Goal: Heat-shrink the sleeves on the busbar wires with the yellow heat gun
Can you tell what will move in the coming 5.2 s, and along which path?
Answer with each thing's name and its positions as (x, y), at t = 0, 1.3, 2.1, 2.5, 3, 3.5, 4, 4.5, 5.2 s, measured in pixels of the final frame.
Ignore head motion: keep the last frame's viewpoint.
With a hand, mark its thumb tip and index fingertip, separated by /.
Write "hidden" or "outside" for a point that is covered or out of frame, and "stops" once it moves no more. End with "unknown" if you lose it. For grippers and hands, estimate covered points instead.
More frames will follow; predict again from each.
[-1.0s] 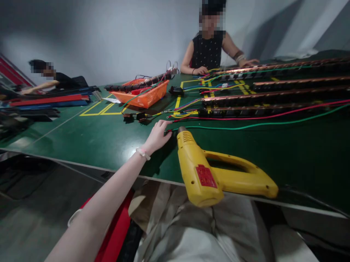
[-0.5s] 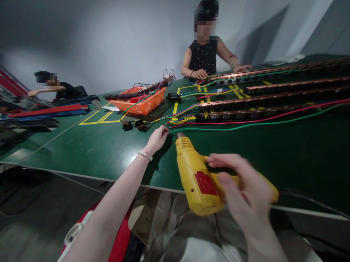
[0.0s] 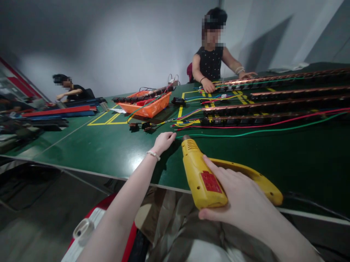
yellow heat gun: (212, 180) (241, 170) (228, 171) (199, 166) (186, 164) (216, 157) (242, 161) (212, 165) (186, 167)
long green wire: (262, 132) (248, 131) (248, 131) (242, 134) (244, 131) (249, 129) (247, 128) (241, 129) (258, 132)
long red wire: (262, 125) (252, 128) (251, 129) (246, 128) (249, 129) (254, 128) (251, 128) (245, 128) (264, 128)
left hand: (176, 133)/(173, 142) (174, 130)/(166, 139) (174, 130)/(169, 140) (173, 129)/(171, 139) (171, 128)/(171, 135) (172, 127)/(169, 137) (171, 125)/(168, 134) (169, 124)/(168, 133) (171, 127)/(168, 135)
right hand: (198, 210)/(203, 156) (233, 194)/(236, 149) (212, 188)/(229, 150) (185, 191)/(199, 150) (179, 192)/(184, 149) (210, 184)/(214, 142) (232, 185)/(242, 145) (201, 194)/(212, 149) (178, 199)/(186, 153)

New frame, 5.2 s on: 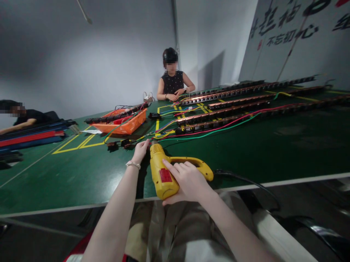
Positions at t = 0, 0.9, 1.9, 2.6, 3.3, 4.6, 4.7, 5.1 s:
yellow heat gun: (166, 173) (208, 160) (193, 166) (160, 170) (167, 171) (171, 156) (171, 155) (172, 149)
left hand: (150, 140)/(149, 148) (149, 139)/(148, 148) (156, 144)/(156, 147) (153, 148)/(155, 146) (153, 146)/(155, 144) (152, 140)/(152, 142) (151, 140)/(152, 142) (152, 138)/(152, 140)
right hand: (163, 204)/(165, 160) (203, 181)/(206, 147) (190, 196)/(191, 151) (154, 198)/(158, 157) (163, 201)/(163, 157) (171, 178)/(168, 145) (171, 176)/(168, 143) (172, 169)/(168, 139)

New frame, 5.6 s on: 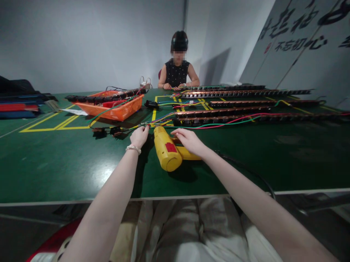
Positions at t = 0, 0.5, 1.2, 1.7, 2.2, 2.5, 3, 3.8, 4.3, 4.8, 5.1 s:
yellow heat gun: (172, 150) (170, 155) (179, 166) (170, 164) (174, 162) (187, 160) (199, 160) (194, 160) (164, 163) stops
long red wire: (208, 126) (211, 128) (218, 128) (218, 128) (217, 129) (214, 128) (213, 129) stops
right hand: (176, 135)/(170, 136) (163, 132)/(165, 142) (170, 140)/(173, 150) (160, 139)/(166, 147) (167, 138)/(170, 149) (180, 136)/(181, 148) (197, 145)/(196, 154) (194, 154)/(189, 152) (170, 154)/(165, 154) stops

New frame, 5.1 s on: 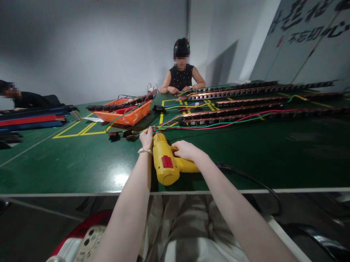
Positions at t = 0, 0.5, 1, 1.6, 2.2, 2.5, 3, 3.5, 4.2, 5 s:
yellow heat gun: (170, 161) (171, 164) (190, 156) (209, 157) (176, 163) (174, 162) (186, 160) (209, 157) (193, 161) (179, 166)
long green wire: (209, 128) (210, 128) (212, 128) (214, 130) (211, 131) (210, 131) (211, 131) (213, 131) (215, 135) (213, 134)
left hand: (151, 127)/(153, 135) (150, 127)/(152, 135) (150, 128)/(153, 135) (151, 126)/(155, 135) (156, 128)/(158, 136) (157, 128)/(159, 134) (159, 129)/(159, 137) (160, 130)/(161, 135) (162, 133)/(160, 140) (160, 134)/(158, 140)
right hand: (175, 154)/(173, 154) (176, 157)/(175, 157) (195, 151)/(192, 151) (211, 152)/(203, 151) (182, 155)/(177, 155) (179, 154)/(177, 154) (190, 154)/(187, 154) (210, 153)/(203, 152) (194, 155)/(188, 153) (185, 158)/(179, 157)

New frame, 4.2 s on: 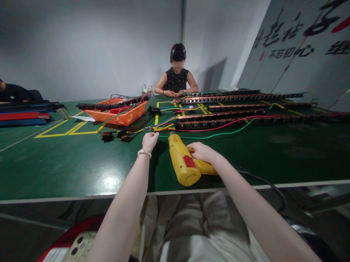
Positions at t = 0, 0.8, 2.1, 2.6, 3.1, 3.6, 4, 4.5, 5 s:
yellow heat gun: (188, 162) (175, 166) (204, 166) (172, 168) (171, 168) (172, 169) (184, 165) (207, 159) (210, 159)
long green wire: (209, 137) (211, 136) (214, 137) (216, 137) (214, 136) (213, 130) (212, 134) stops
right hand: (190, 156)/(184, 154) (181, 159)/(176, 158) (207, 159)/(202, 160) (178, 159)/(176, 160) (176, 160)/(177, 161) (178, 161)/(177, 161) (186, 158)/(185, 159) (208, 155)/(203, 155) (209, 155)/(203, 154)

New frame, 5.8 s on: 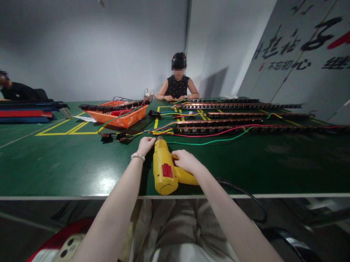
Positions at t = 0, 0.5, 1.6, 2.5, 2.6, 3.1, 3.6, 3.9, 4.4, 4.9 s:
yellow heat gun: (169, 169) (168, 170) (200, 167) (200, 167) (200, 168) (200, 167) (173, 169) (169, 170) (184, 167) (201, 165)
left hand: (155, 139)/(153, 146) (155, 137)/(153, 144) (161, 139)/(166, 136) (164, 139)/(164, 138) (164, 139)/(164, 139) (160, 140)/(154, 147) (156, 136)/(154, 145) (155, 137)/(152, 146) (154, 135)/(153, 143) (154, 135)/(154, 142)
right hand: (175, 162)/(173, 162) (175, 163)/(173, 163) (204, 162)/(200, 162) (204, 161)/(200, 162) (204, 161)/(201, 162) (204, 161)/(199, 161) (179, 162)/(175, 160) (175, 162)/(172, 162) (188, 160)/(185, 160) (204, 160)/(198, 160)

